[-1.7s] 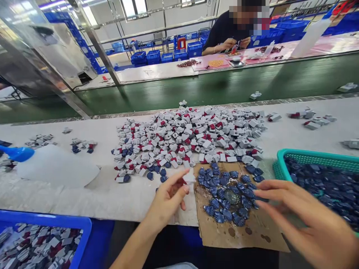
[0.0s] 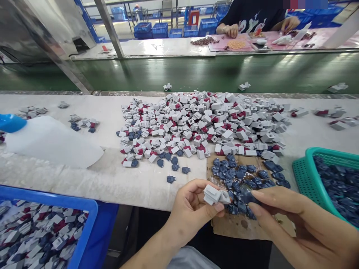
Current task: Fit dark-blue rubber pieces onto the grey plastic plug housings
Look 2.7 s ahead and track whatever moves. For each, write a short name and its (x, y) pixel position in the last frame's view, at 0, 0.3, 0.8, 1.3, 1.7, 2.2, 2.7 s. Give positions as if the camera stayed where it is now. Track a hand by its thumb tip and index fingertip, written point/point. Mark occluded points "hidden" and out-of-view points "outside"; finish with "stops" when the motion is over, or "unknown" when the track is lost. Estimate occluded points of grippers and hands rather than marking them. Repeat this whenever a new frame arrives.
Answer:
grey plastic plug housing: (215, 196) (218, 200) (217, 204) (215, 201) (228, 204) (239, 210) (230, 218)
dark-blue rubber piece: (250, 198) (235, 197) (228, 206) (227, 206) hidden hidden hidden
left hand: (228, 203)/(220, 193) (235, 216)/(224, 196) (232, 221)/(220, 205) (233, 216)/(216, 203) (234, 204)/(235, 211) (246, 207)/(263, 215) (225, 193)/(229, 212)
right hand: (253, 205)/(255, 197) (244, 204)/(240, 201) (235, 205)/(235, 215) (228, 208)/(225, 212) (229, 163)/(205, 186) (258, 160)/(226, 201) (249, 162)/(215, 184)

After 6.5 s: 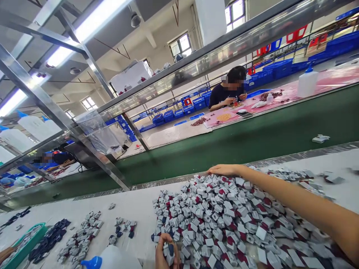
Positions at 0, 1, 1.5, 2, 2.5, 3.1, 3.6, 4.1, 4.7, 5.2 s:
right hand: (206, 175)/(206, 175) outside outside outside unknown

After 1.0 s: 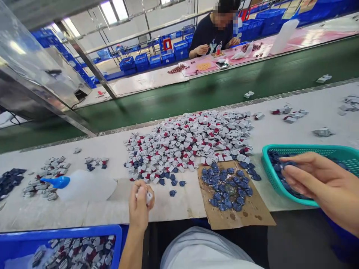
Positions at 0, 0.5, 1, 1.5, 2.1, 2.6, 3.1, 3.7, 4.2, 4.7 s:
grey plastic plug housing: (146, 197) (172, 187) (174, 187) (185, 199) (192, 210) (195, 211) (197, 213) (184, 201) (193, 191) (183, 194)
dark-blue rubber piece: hidden hidden hidden hidden (204, 204) (201, 205) (205, 210) (186, 194) (189, 197) (191, 199)
left hand: (150, 185)/(151, 192) (174, 187)/(171, 183) (177, 188)/(174, 182) (193, 202)/(188, 197) (202, 214)/(198, 203) (201, 215)/(202, 207) (209, 218)/(203, 212) (179, 196)/(192, 198) (195, 193)/(198, 197) (185, 191)/(187, 195)
right hand: (276, 172)/(271, 168) (252, 195)/(246, 192) (243, 195)/(232, 195) unknown

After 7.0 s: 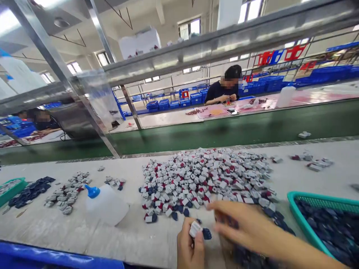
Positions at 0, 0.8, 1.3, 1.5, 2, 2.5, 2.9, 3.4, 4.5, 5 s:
grey plastic plug housing: (195, 229) outside hidden hidden hidden hidden hidden hidden hidden hidden
grey plastic plug housing: hidden hidden hidden hidden (206, 245) (209, 248) (206, 245) (220, 253) (225, 262) (226, 261)
dark-blue rubber piece: hidden hidden hidden hidden hidden hidden hidden (250, 251) outside (234, 261)
left hand: (201, 226)/(201, 234) outside unknown

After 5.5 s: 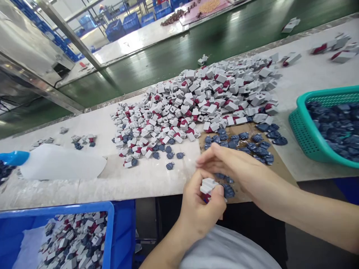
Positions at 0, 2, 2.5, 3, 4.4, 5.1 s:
grey plastic plug housing: (203, 60) (203, 60) (162, 63) (162, 44) (200, 166) (223, 173)
left hand: (225, 181)/(218, 189) (138, 78)/(136, 73) (163, 74)/(159, 73) (163, 71)/(156, 74) (197, 172)/(195, 170) (216, 183)/(213, 176)

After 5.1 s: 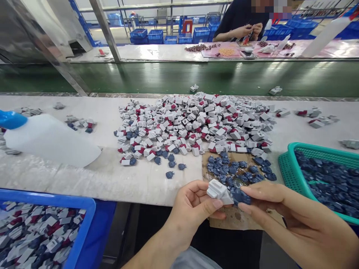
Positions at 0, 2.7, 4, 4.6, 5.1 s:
grey plastic plug housing: (194, 88) (193, 77) (192, 171) stops
left hand: (227, 199)/(219, 192) (184, 89)/(176, 90) (195, 177)/(193, 168) stops

